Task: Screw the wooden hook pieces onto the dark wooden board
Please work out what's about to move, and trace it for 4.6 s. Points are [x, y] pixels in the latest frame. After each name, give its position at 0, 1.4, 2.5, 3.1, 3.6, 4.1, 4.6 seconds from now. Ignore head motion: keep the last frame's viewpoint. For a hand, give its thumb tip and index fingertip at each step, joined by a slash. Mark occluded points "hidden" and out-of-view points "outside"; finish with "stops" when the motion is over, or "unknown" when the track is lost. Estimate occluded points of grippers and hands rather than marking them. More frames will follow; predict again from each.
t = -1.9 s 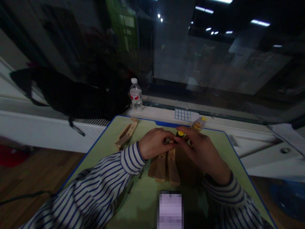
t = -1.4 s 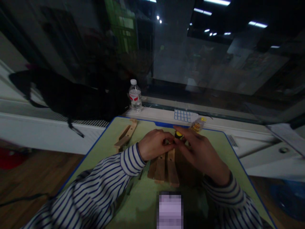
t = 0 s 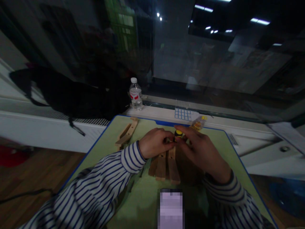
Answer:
left hand: [176, 143]/[172, 143] [171, 151]/[174, 132] [171, 153]/[176, 135] stops

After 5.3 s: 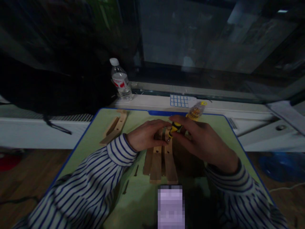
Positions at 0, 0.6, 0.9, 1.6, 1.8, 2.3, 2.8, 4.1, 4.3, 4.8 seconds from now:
left hand: [167, 145]/[171, 127] [167, 145]/[172, 128] [167, 145]/[171, 127] [168, 145]/[170, 128] [167, 145]/[171, 128] [167, 146]/[172, 127] [167, 146]/[172, 126] [173, 140]/[173, 132] stops

